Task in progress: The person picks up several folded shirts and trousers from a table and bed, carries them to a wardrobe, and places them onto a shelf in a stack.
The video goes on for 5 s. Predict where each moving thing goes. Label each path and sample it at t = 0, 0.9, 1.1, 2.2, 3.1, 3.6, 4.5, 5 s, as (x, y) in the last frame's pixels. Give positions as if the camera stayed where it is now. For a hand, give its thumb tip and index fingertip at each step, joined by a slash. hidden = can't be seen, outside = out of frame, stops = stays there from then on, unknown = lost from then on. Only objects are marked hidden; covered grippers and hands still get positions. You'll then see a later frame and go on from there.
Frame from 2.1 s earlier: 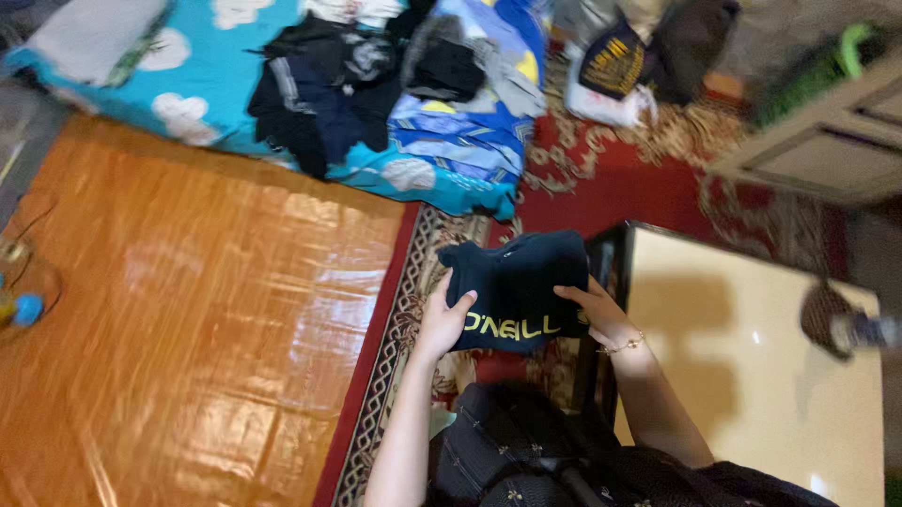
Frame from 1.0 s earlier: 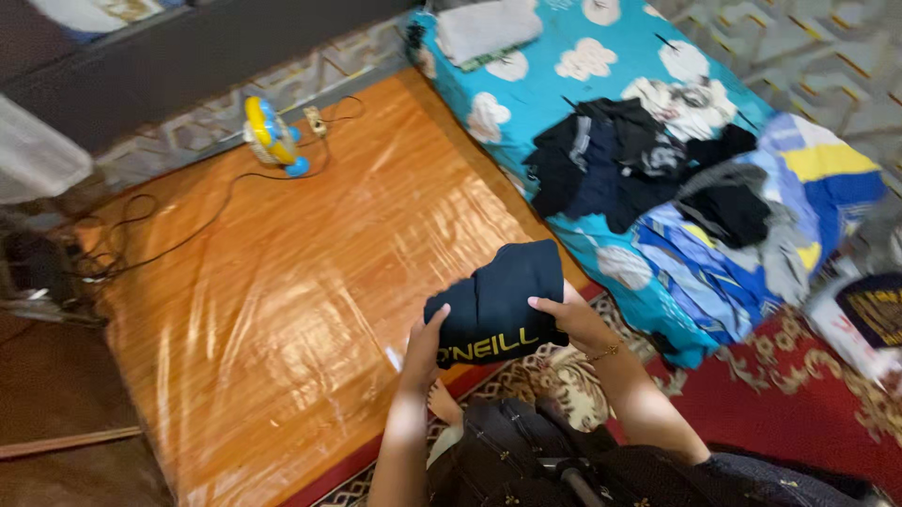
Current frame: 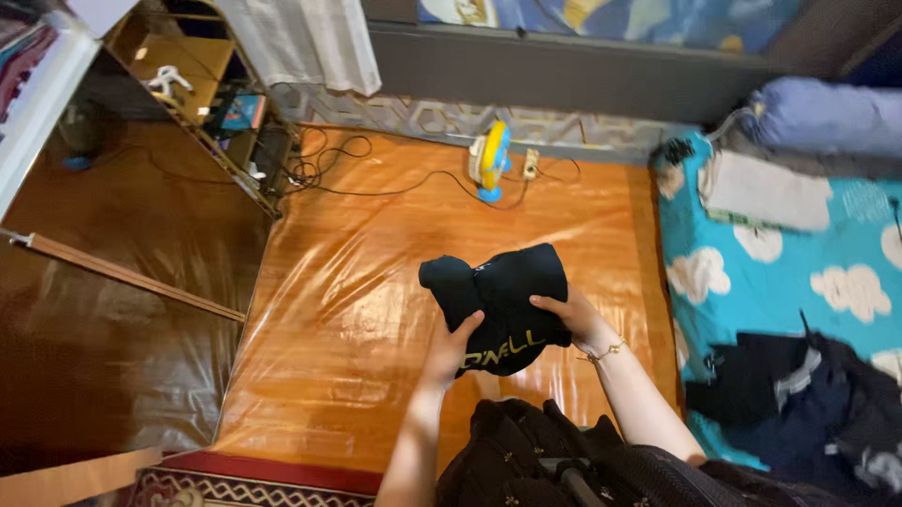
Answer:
navy O'Neill T-shirt: (499, 308) (362, 213) (315, 197) (55, 129) outside outside outside outside
left hand: (479, 315)/(478, 304) (306, 214)/(297, 210) (250, 202)/(237, 199) outside outside outside outside outside
right hand: (534, 300)/(526, 286) (361, 187)/(353, 178) (317, 172)/(313, 171) outside outside outside outside outside

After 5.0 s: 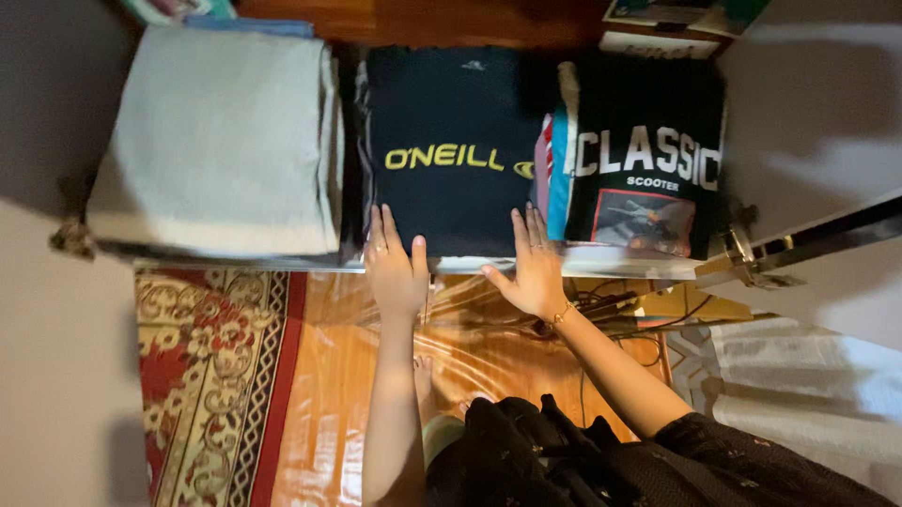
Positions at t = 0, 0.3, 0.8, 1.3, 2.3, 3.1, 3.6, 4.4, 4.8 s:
left hand: (419, 236)/(381, 205) (456, 343)/(413, 312) (418, 462)/(413, 452) outside outside outside outside outside outside
right hand: (487, 269)/(518, 212) (490, 309)/(513, 253) (413, 502)/(384, 447) outside outside outside outside outside outside

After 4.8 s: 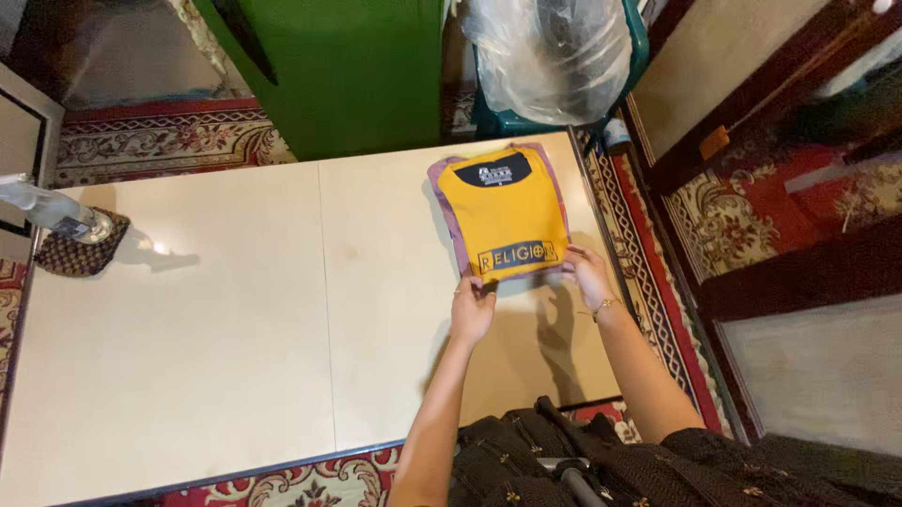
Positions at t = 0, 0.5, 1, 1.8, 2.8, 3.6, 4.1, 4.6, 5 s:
yellow Religion T-shirt: (505, 214) (503, 215) (492, 224) (425, 339) outside outside outside outside outside
left hand: (490, 294)/(478, 285) (491, 250)/(480, 255) (467, 235)/(453, 210) (404, 370)/(394, 362) outside outside outside outside outside
right hand: (566, 252)/(564, 244) (557, 239)/(557, 241) (550, 243)/(539, 227) (460, 317)/(455, 312) outside outside outside outside outside

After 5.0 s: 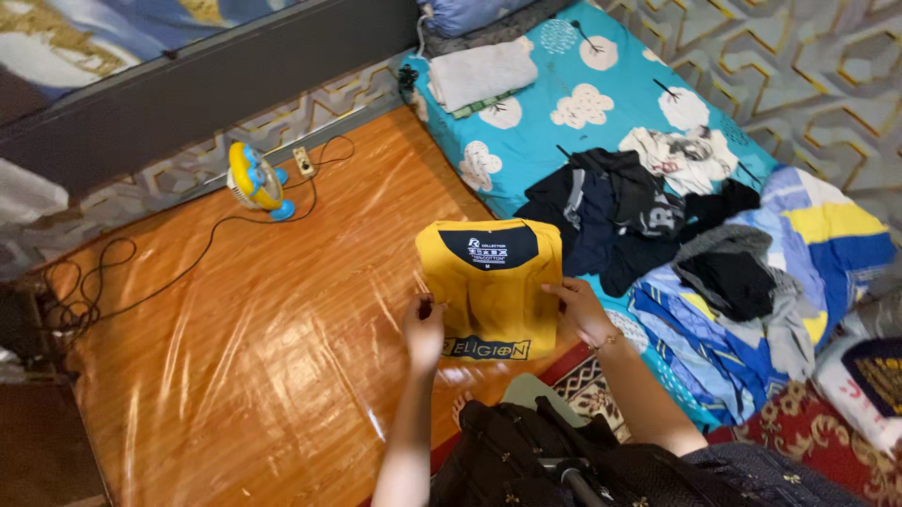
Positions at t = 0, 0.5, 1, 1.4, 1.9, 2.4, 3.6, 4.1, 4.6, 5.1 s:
yellow Religion T-shirt: (490, 289) (441, 253) (375, 212) (290, 234) (128, 289) (33, 340) outside outside outside outside
left hand: (442, 304)/(437, 304) (402, 279)/(396, 278) (353, 246)/(349, 245) (292, 275)/(290, 274) (127, 325)/(119, 324) (44, 374)/(40, 372) outside outside outside outside
right hand: (546, 287)/(538, 286) (495, 245)/(490, 245) (422, 186)/(425, 191) (322, 196)/(318, 203) (163, 241)/(161, 246) (43, 288)/(32, 293) outside outside outside outside

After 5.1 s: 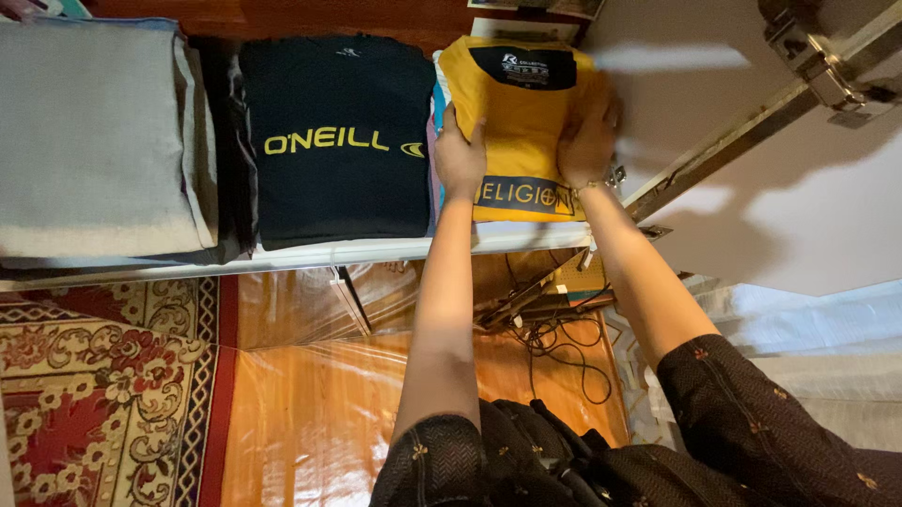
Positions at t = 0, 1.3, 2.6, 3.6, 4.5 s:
yellow Religion T-shirt: (519, 130) (520, 136) (532, 144) hidden hidden
left hand: (482, 119)/(451, 97) (465, 222)/(446, 199) (420, 452)/(409, 430) outside outside
right hand: (574, 119)/(601, 78) (539, 236)/(562, 199) (463, 440)/(447, 422) outside outside

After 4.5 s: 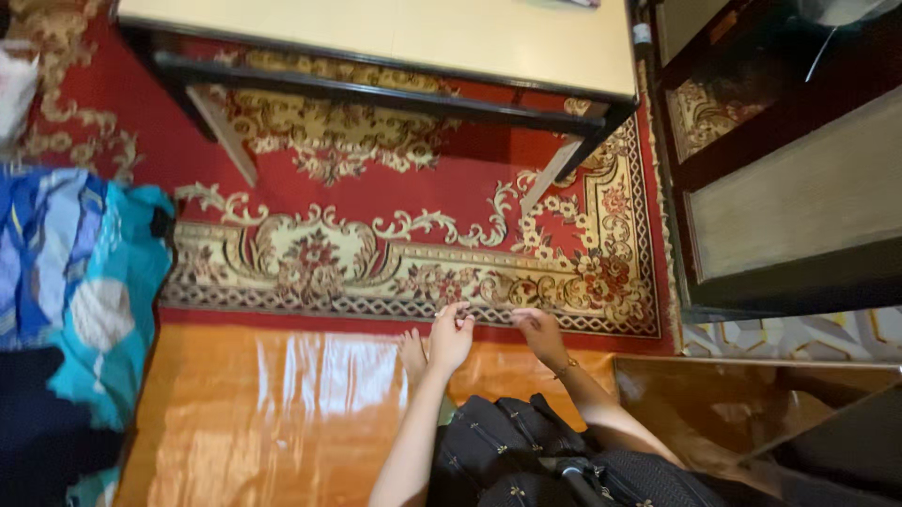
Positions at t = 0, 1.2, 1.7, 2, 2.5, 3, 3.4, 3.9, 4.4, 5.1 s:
left hand: (470, 316)/(468, 304) (507, 116)/(504, 112) (507, 78)/(505, 76) (498, 33)/(499, 33) (514, 4)/(515, 5) (530, 5)/(524, 1) outside (520, 1)/(509, 14) outside (521, 15)/(502, 18)
right hand: (517, 316)/(511, 311) (554, 107)/(545, 107) (554, 44)/(548, 43) outside/(546, 2) (562, 9)/(564, 11) (603, 15)/(604, 21) (606, 20)/(608, 23) (586, 20)/(594, 16) outside (583, 3)/(586, 6)

